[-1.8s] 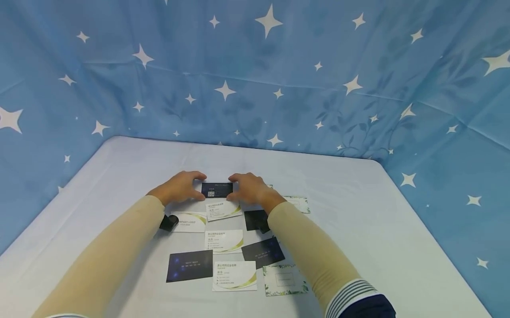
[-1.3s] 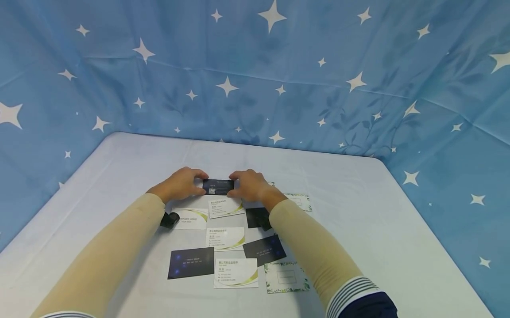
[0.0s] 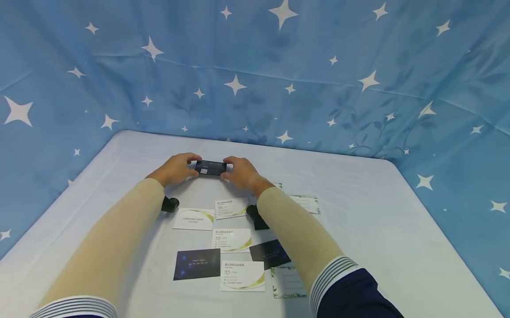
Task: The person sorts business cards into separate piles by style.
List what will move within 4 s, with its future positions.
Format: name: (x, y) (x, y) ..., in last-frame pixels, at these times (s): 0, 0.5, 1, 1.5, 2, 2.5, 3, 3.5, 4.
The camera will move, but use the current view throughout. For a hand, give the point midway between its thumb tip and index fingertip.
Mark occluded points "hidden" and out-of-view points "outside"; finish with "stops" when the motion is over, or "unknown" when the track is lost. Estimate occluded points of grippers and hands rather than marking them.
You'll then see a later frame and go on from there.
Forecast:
dark blue business card: (261, 223) (261, 223) (261, 223) (261, 223) (274, 217) (275, 218) (275, 218) (266, 208) (247, 192)
left hand: (203, 166) (201, 166) (201, 162) (243, 185) (265, 215) (267, 222) (266, 219) (257, 206) (236, 188)
right hand: (225, 168) (223, 167) (223, 165) (259, 181) (280, 216) (279, 218) (278, 217) (276, 209) (260, 192)

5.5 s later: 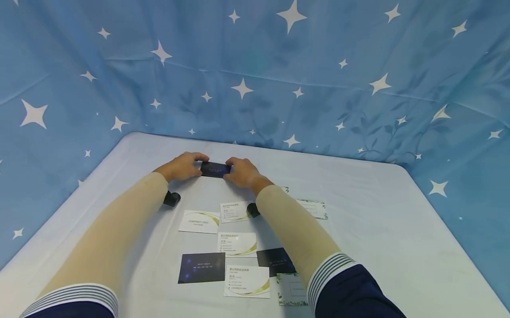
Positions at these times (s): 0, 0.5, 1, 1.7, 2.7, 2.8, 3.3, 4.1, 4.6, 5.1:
dark blue business card: (275, 261) (275, 261) (275, 261) (275, 261) (281, 257) (281, 257) (281, 257) (280, 255) (281, 251) (278, 239)
left hand: (208, 165) (207, 167) (226, 167) (270, 233) (268, 256) (269, 256) (269, 256) (272, 254) (274, 254) (270, 240)
right hand: (228, 169) (228, 170) (247, 173) (289, 232) (291, 258) (291, 255) (291, 260) (291, 258) (291, 253) (293, 242)

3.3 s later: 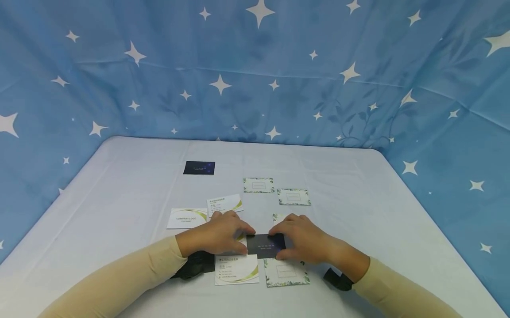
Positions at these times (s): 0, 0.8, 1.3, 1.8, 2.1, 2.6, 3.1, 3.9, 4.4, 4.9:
dark blue business card: (266, 246) (265, 243) (266, 240) (262, 228) (253, 214) (227, 181) (208, 169) (200, 167) stops
left hand: (254, 245) (258, 244) (259, 243) (255, 230) (245, 215) (219, 180) (201, 169) (194, 166) stops
right hand: (275, 247) (275, 246) (276, 240) (277, 230) (269, 215) (242, 183) (222, 169) (214, 167) stops

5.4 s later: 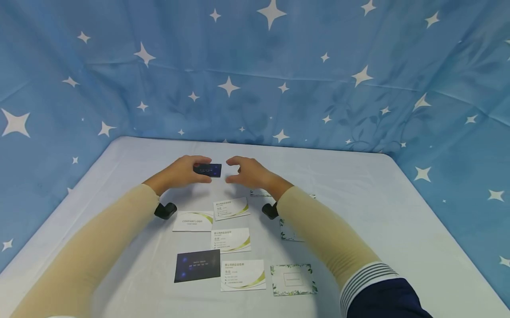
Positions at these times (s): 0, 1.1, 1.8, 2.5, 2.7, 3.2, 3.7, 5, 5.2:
dark blue business card: (198, 266) (198, 266) (198, 266) (200, 264) (200, 264) (201, 261) (209, 237) (206, 166) (206, 167)
left hand: (214, 170) (227, 211) (213, 240) (204, 269) (203, 268) (204, 263) (206, 240) (203, 165) (202, 166)
right hand: (229, 171) (244, 207) (225, 240) (218, 268) (218, 269) (217, 269) (226, 237) (221, 166) (221, 167)

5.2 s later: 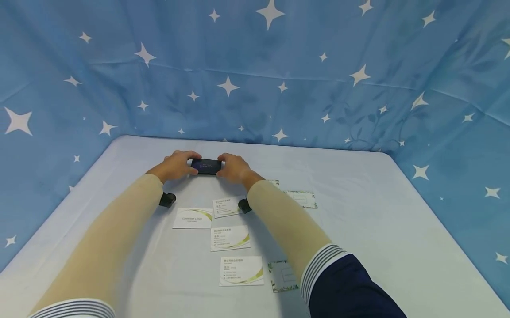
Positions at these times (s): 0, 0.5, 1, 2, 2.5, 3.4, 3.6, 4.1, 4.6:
white business card with gold curve: (227, 207) (227, 207) (227, 207) (227, 207) (227, 207) (232, 207) (231, 206) (234, 195) (236, 169)
left hand: (202, 164) (201, 167) (200, 167) (214, 169) (223, 204) (223, 207) (222, 207) (225, 193) (229, 168)
right hand: (221, 166) (220, 168) (221, 168) (228, 168) (249, 199) (247, 205) (247, 205) (250, 194) (252, 169)

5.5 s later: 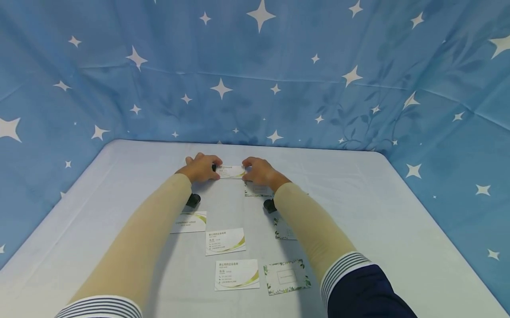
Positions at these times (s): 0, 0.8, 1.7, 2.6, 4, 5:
white business card with gold curve: (226, 241) (226, 241) (225, 240) (228, 218) (230, 172) (230, 172)
left hand: (224, 171) (222, 179) (216, 244) (219, 220) (224, 171) (221, 171)
right hand: (246, 171) (249, 179) (241, 237) (245, 219) (244, 170) (240, 171)

